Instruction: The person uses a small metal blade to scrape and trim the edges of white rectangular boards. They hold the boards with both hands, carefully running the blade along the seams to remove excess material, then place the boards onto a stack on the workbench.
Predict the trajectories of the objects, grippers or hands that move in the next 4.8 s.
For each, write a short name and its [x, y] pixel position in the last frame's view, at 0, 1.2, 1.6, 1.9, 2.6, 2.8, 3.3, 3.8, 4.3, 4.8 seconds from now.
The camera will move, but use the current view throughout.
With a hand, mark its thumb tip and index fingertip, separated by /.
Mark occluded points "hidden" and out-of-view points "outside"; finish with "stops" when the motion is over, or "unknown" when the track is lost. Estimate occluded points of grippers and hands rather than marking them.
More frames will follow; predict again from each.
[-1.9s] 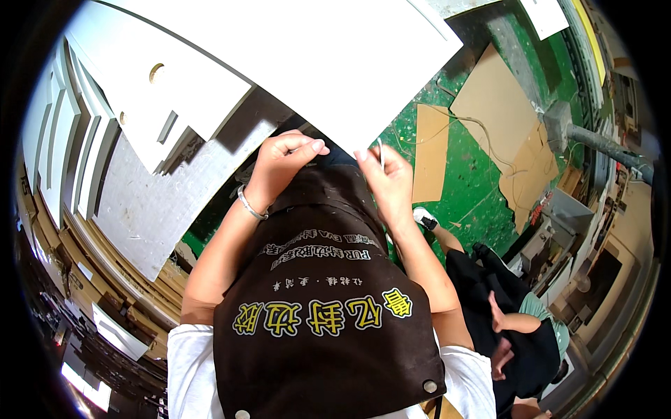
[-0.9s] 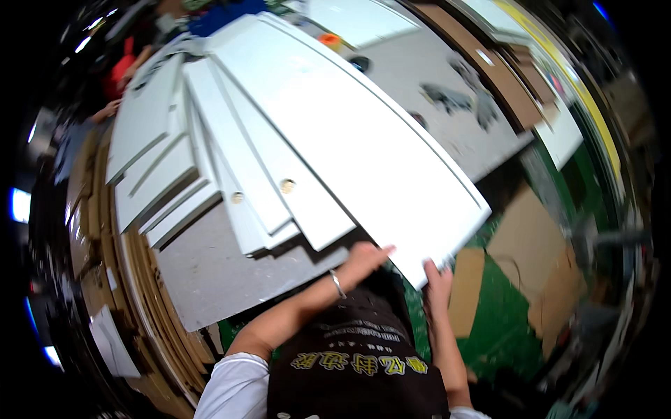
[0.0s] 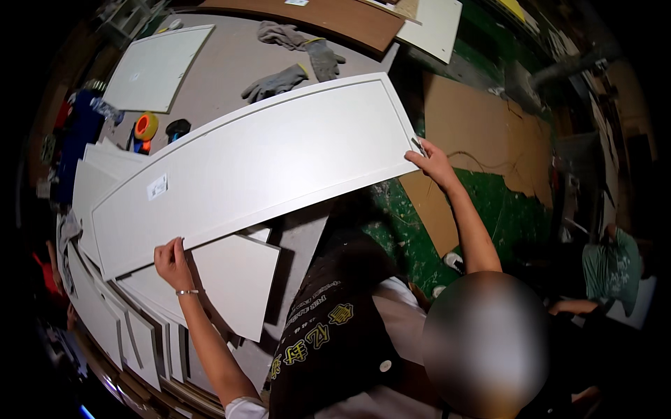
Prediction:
long white framed board with label: [257, 162] [248, 194] [193, 185] [185, 206] [185, 203] [184, 204] [184, 204] [183, 205] [185, 203] [188, 200]
small metal scraper blade: [419, 147] hidden [310, 49] [275, 48] [237, 60] [229, 87] [230, 74] [235, 57] [220, 108] [237, 71]
left hand: [176, 239]/[176, 239] [267, 257]/[252, 256] [232, 296]/[222, 295] [227, 308]/[217, 307] [226, 308]/[218, 306] [227, 307]/[218, 307] [225, 307]/[217, 306] [226, 306]/[217, 306] [225, 308]/[217, 307] [224, 312]/[217, 309]
right hand: [408, 152]/[408, 139] [442, 77]/[437, 79] [304, 51]/[302, 52] [267, 58]/[265, 55] [246, 61]/[240, 58] [241, 84]/[232, 81] [244, 73]/[235, 71] [246, 57]/[238, 54] [236, 109]/[223, 104] [255, 52]/[260, 50]

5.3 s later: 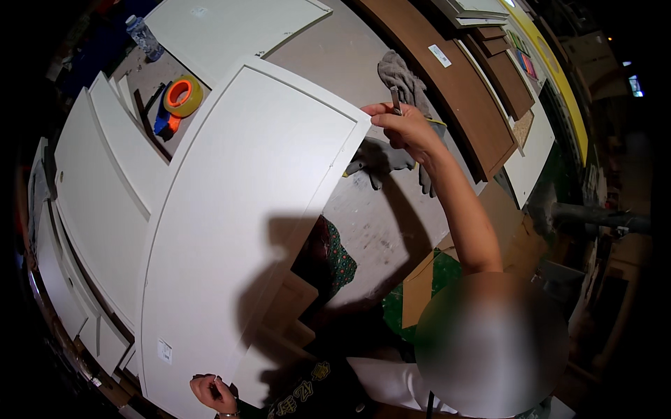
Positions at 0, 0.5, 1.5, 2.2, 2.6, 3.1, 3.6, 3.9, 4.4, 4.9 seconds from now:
long white framed board with label: [229, 209] [243, 192] [245, 193] [234, 222] [221, 214] [238, 227] [216, 240] [217, 280] [216, 246] [213, 253]
small metal scraper blade: [396, 102] [396, 100] [384, 100] [404, 67] [283, 44] [383, 38] hidden hidden hidden hidden
left hand: [215, 380]/[213, 379] [215, 380]/[214, 383] [214, 382]/[213, 383] [216, 381]/[212, 381] [217, 382]/[214, 382] [220, 381]/[218, 382] [214, 376]/[214, 376] [178, 396]/[173, 393] [178, 414]/[182, 418] [181, 411]/[191, 406]
right hand: [374, 120]/[366, 113] [377, 124]/[365, 118] [362, 118]/[364, 115] [383, 71]/[378, 66] [266, 62]/[274, 64] [354, 46]/[356, 47] [378, 103]/[368, 119] [369, 116]/[368, 118] [358, 73]/[359, 95] [352, 69]/[351, 79]

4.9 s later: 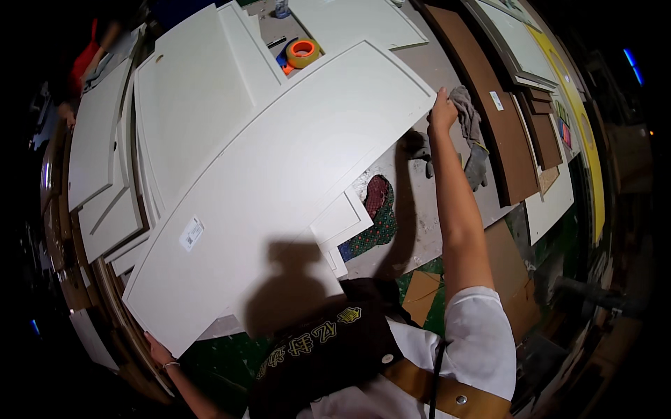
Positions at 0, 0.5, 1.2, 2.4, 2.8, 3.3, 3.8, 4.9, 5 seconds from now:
long white framed board with label: [283, 173] [252, 183] hidden hidden hidden hidden [258, 164] [256, 173] [257, 171]
small metal scraper blade: hidden hidden [382, 42] [346, 67] [369, 43] [340, 83] [310, 139] [330, 93] [324, 102]
left hand: [145, 331]/[157, 333] [193, 364]/[203, 353] unknown
right hand: [435, 86]/[431, 93] [356, 75]/[358, 73] [380, 45]/[380, 42] [363, 75]/[352, 66] [377, 51]/[369, 43] [356, 93]/[345, 82] [334, 138]/[321, 129] [342, 94]/[331, 84] [339, 108]/[328, 98]

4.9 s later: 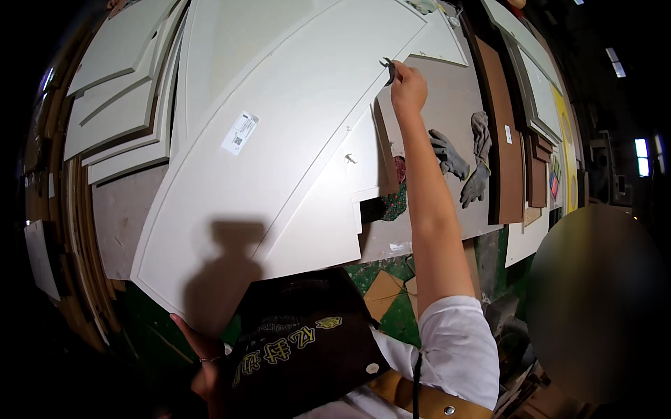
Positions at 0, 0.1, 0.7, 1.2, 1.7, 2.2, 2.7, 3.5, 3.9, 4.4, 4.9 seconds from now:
long white framed board with label: [288, 115] [289, 114] [255, 163] [245, 172] [214, 209] [218, 217] [270, 223] [274, 229] [273, 224] [269, 229] [269, 235]
small metal scraper blade: [390, 70] [385, 75] [299, 191] [247, 274] [227, 325] [253, 332] [318, 343] [304, 341] [251, 322] [278, 333] [267, 327]
left hand: [171, 317]/[187, 295] [172, 316]/[190, 294] [182, 311]/[196, 302] [185, 304]/[194, 309] [195, 305]/[199, 313] [144, 247]/[155, 258] [203, 293]/[194, 295] [197, 279]/[187, 282] [199, 279]/[188, 281] [200, 277]/[195, 281] [200, 279]/[190, 281]
right hand: [400, 75]/[394, 64] [395, 85]/[389, 73] [318, 205]/[305, 189] [268, 283]/[251, 272] [246, 334]/[228, 324] [244, 328]/[253, 321] [305, 336]/[305, 328] [300, 347]/[308, 344] [254, 334]/[257, 327] [270, 337]/[280, 334] [264, 334]/[271, 329]

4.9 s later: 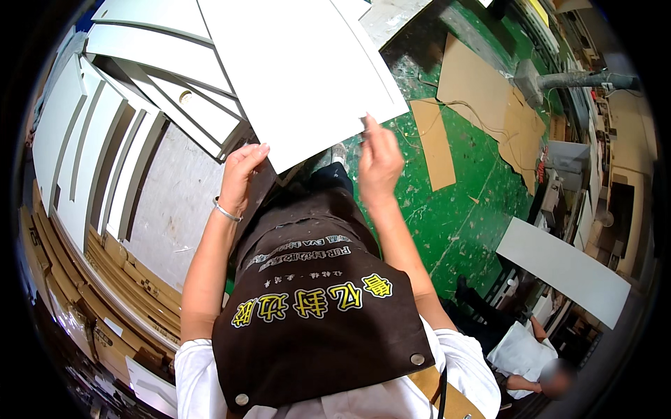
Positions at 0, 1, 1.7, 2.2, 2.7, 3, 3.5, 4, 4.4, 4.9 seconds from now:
long white framed board with label: [288, 37] [288, 36] [272, 17] [247, 47] [232, 41] [239, 26] [244, 31] [239, 41] stops
small metal scraper blade: [365, 123] [297, 154] [406, 110] [376, 136] [376, 132] [380, 112] [354, 98] [394, 59] [353, 74] [266, 216]
small white filler stick: hidden hidden hidden hidden hidden hidden hidden hidden [208, 206] [226, 227]
left hand: [266, 145]/[260, 164] [270, 137]/[262, 159] [286, 171]/[286, 167] [238, 191]/[245, 189] [242, 191]/[249, 188] [224, 151]/[229, 155] [201, 141]/[215, 156] [199, 168]/[211, 160] [199, 203]/[211, 197] [219, 233]/[222, 221]
right hand: [369, 140]/[368, 115] [310, 169]/[299, 148] [394, 113]/[392, 115] [372, 142]/[363, 140] [370, 139]/[366, 139] [369, 121]/[367, 119] [348, 103]/[349, 114] [382, 66]/[377, 62] [345, 80]/[335, 82] [287, 226]/[263, 203]

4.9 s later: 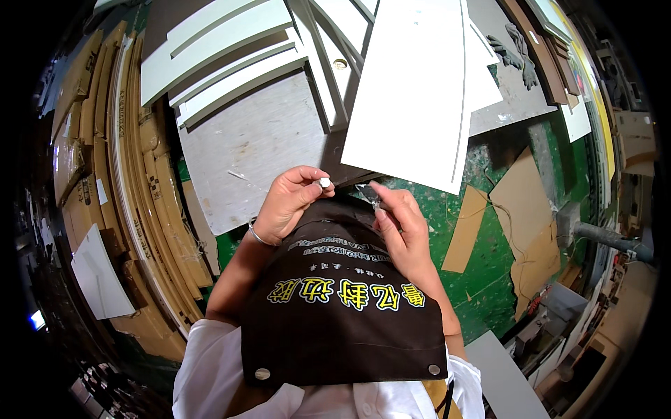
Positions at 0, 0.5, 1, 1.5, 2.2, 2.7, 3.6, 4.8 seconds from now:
small metal scraper blade: [371, 197] [352, 196] [359, 192] [382, 195] [372, 204] [363, 195] [355, 201] [374, 173]
small white filler stick: [325, 183] [329, 191] [337, 189] [336, 179] [346, 189] [347, 191] [335, 197] hidden
left hand: [317, 184]/[324, 177] [321, 195]/[329, 187] [331, 192]/[335, 188] [333, 182]/[342, 177] [352, 190]/[360, 187] [335, 194]/[346, 185] [342, 200]/[354, 187] [343, 163]/[349, 165]
right hand: [379, 214]/[377, 186] [366, 218]/[358, 190] [376, 211]/[359, 187] [399, 191]/[370, 178] [388, 205]/[367, 192] [375, 215]/[370, 194] [376, 225]/[362, 200] [382, 186]/[376, 169]

